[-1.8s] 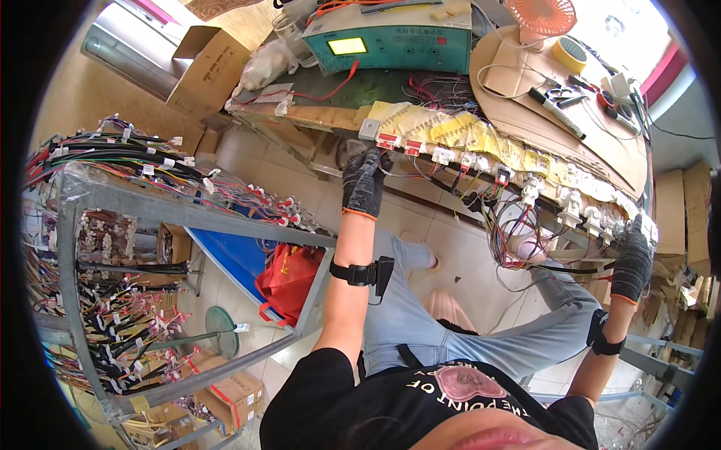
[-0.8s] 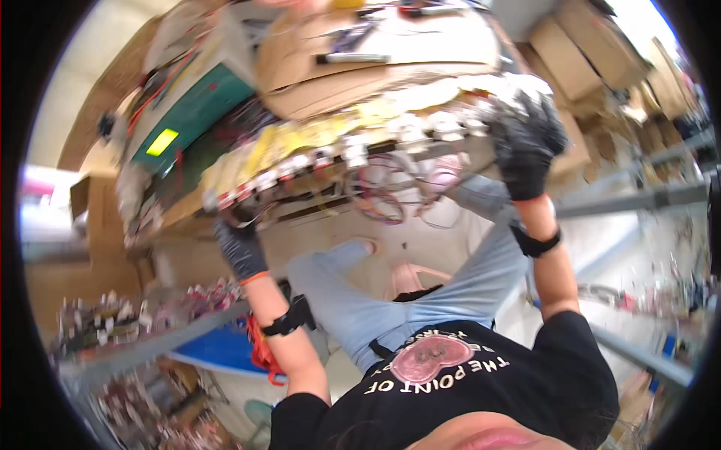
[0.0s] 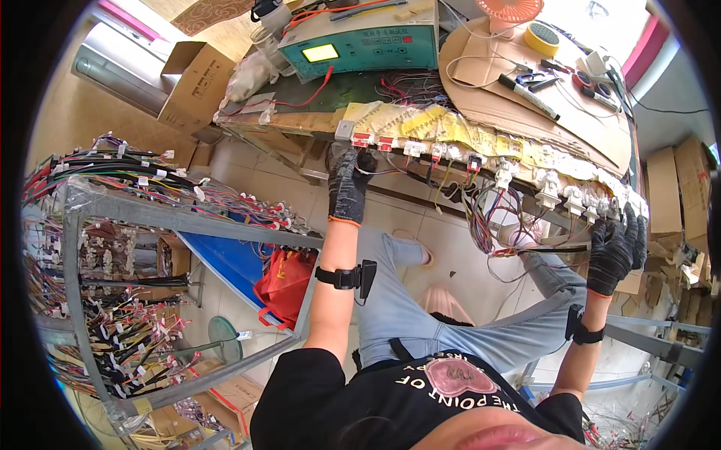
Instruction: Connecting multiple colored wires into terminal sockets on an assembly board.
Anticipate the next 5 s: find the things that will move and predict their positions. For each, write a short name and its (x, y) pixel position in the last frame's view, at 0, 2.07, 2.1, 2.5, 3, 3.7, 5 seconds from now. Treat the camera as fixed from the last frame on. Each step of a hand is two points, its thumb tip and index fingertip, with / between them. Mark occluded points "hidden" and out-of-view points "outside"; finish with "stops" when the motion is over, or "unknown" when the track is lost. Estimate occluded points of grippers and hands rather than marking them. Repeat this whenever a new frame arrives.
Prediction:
multicolored wire harness: (491, 219) (489, 214) (489, 213) (489, 217) (484, 217) (484, 217) (471, 225)
gray marker with black cap: (528, 97) (528, 97) (528, 97) (528, 97) (528, 97) (542, 170) (510, 117)
left hand: (350, 151)/(357, 142) (352, 155)/(353, 148) (353, 155)/(353, 148) (357, 152)/(358, 148) (408, 119)/(401, 93) (462, 216)/(459, 199) (487, 121)/(490, 105)
right hand: (607, 223)/(615, 219) (624, 239)/(622, 234) (621, 241)/(622, 234) (632, 237)/(623, 234) (621, 248)/(625, 245) (508, 160)/(504, 172) (474, 136)/(473, 139)

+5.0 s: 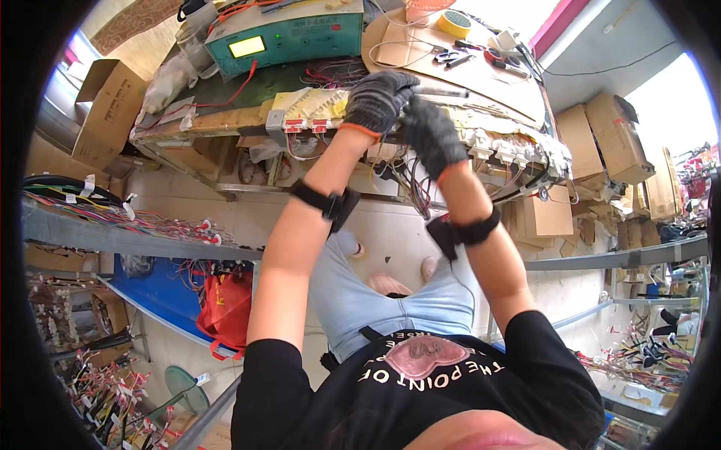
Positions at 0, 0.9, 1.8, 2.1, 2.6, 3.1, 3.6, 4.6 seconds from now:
multicolored wire harness: (419, 186) (441, 230) (423, 185) (443, 265) (457, 301) (428, 294) (435, 287) hidden
gray marker with black cap: (431, 91) (454, 84) stops
left hand: (415, 94)/(415, 81) (388, 286)/(380, 266) (393, 230)/(386, 210) (429, 352)/(430, 339) (434, 365)/(441, 361) (375, 316)/(367, 303) (387, 286)/(379, 277) unknown
right hand: (407, 107)/(405, 111) (355, 279)/(357, 257) (574, 126)/(578, 121) (495, 182)/(489, 167) (491, 262)/(496, 257) (557, 175)/(555, 179) (541, 172)/(555, 175) unknown

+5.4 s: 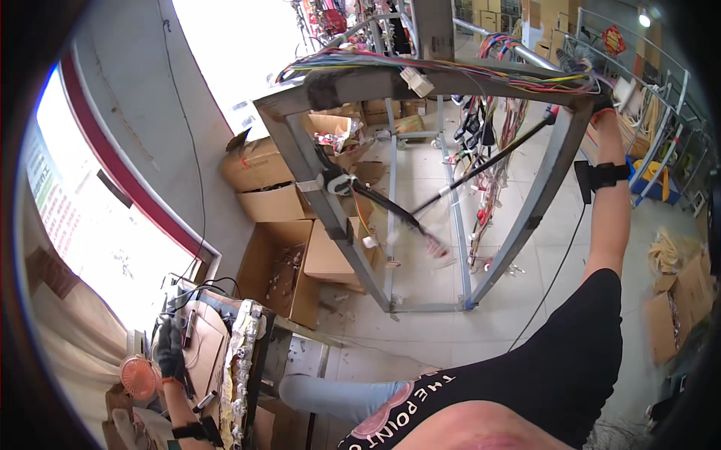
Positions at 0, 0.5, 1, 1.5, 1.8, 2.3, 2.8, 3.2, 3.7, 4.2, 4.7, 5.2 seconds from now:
multicolored wire harness: (434, 70) (418, 64) (418, 64) hidden hidden hidden hidden hidden hidden hidden hidden hidden
multicolored wire harness: hidden hidden hidden hidden hidden outside (352, 449) (385, 405) (387, 393) (345, 399) (331, 380) (324, 391)
left hand: (176, 331)/(172, 319) (191, 382)/(191, 376) unknown
right hand: (580, 105)/(583, 99) (568, 96)/(574, 93) (401, 352)/(401, 327) (303, 449)/outside outside outside (290, 396)/(285, 405) (370, 294)/(353, 303) (370, 236)/(355, 237) (234, 210)/(231, 218) (168, 103)/(159, 98) (238, 186)/(233, 170)

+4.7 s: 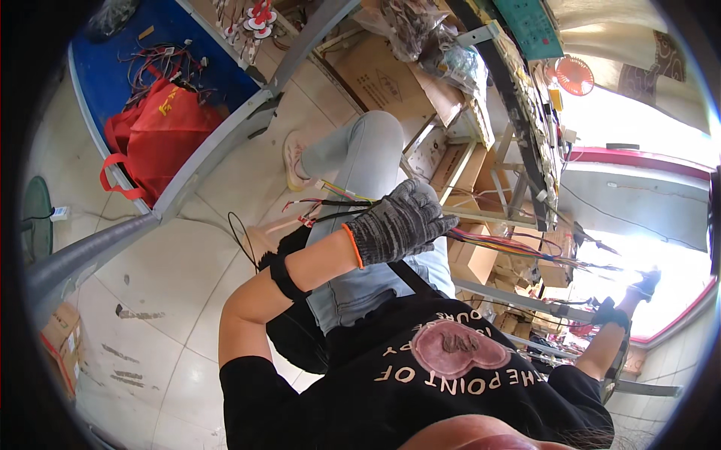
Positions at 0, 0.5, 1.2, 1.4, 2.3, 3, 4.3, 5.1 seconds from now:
multicolored wire harness: (507, 246) (500, 231) (452, 215) (441, 216) (430, 237) (455, 194) (451, 176) (451, 175)
left hand: (429, 244)/(447, 221) (419, 207)/(435, 197) (361, 179)/(374, 163) (359, 176)/(358, 151) (367, 122)/(371, 92) (365, 151)/(391, 114) (363, 140)/(383, 108) (385, 150)/(403, 124)
right hand: (652, 272)/(655, 267) (607, 272)/(608, 268) (532, 279)/(531, 262) (518, 277)/(520, 270) (500, 236)/(501, 229) (470, 71)/(460, 52) (476, 55)/(466, 52) (488, 92)/(479, 79)

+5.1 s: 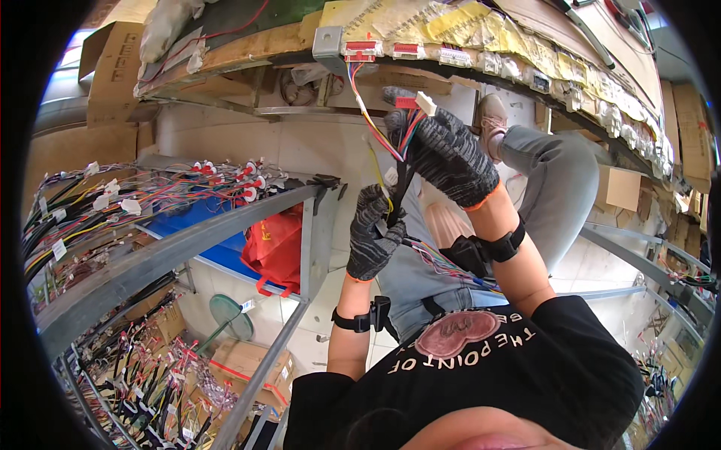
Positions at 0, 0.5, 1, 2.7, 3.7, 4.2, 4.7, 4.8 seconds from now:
multicolored wire harness: (434, 259) (436, 242) (436, 238) (449, 244) (468, 242) (467, 241) (470, 238) (475, 241)
left hand: (393, 225)/(388, 200) (401, 197)/(393, 172) (413, 195)/(405, 167) (408, 177)/(410, 155) (429, 172)/(429, 162) (429, 171)/(431, 158) stops
right hand: (410, 137)/(396, 113) (409, 95)/(405, 94) (414, 79)/(409, 86) (457, 69)/(448, 79) (500, 115)/(476, 106) (479, 94)/(471, 97) (477, 91)/(470, 95) (484, 110)/(478, 105)

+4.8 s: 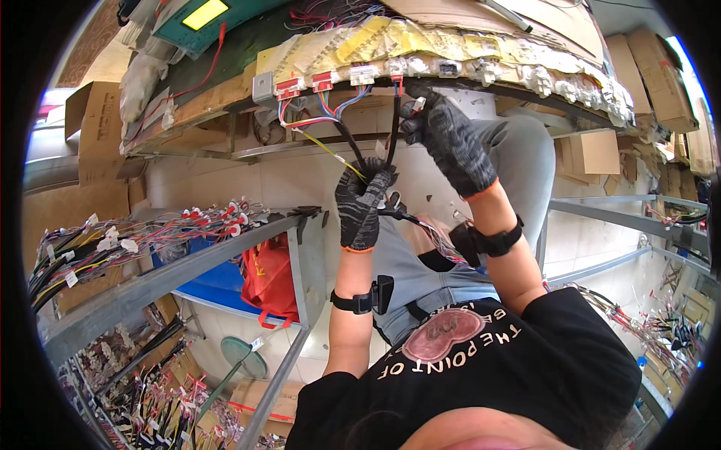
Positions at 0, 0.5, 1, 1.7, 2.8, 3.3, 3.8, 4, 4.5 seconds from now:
multicolored wire harness: (434, 234) (446, 237) (447, 236) (519, 255) (475, 224) (483, 209) (483, 182) (472, 221) (478, 236)
left hand: (381, 176)/(380, 165) (385, 172)/(383, 164) (380, 172)/(366, 158) (511, 272)/(491, 256) (462, 231)/(453, 219) (471, 215)/(463, 201) (385, 204)/(393, 187) (445, 218)/(429, 183) (491, 210)/(492, 200)
right hand: (409, 111)/(406, 108) (440, 88)/(435, 102) (439, 78)/(432, 90) (529, 305)/(525, 310) (478, 100)/(466, 92) (476, 87)/(469, 85) (567, 202)/(555, 193) (542, 232)/(527, 228) (527, 213)/(529, 211)

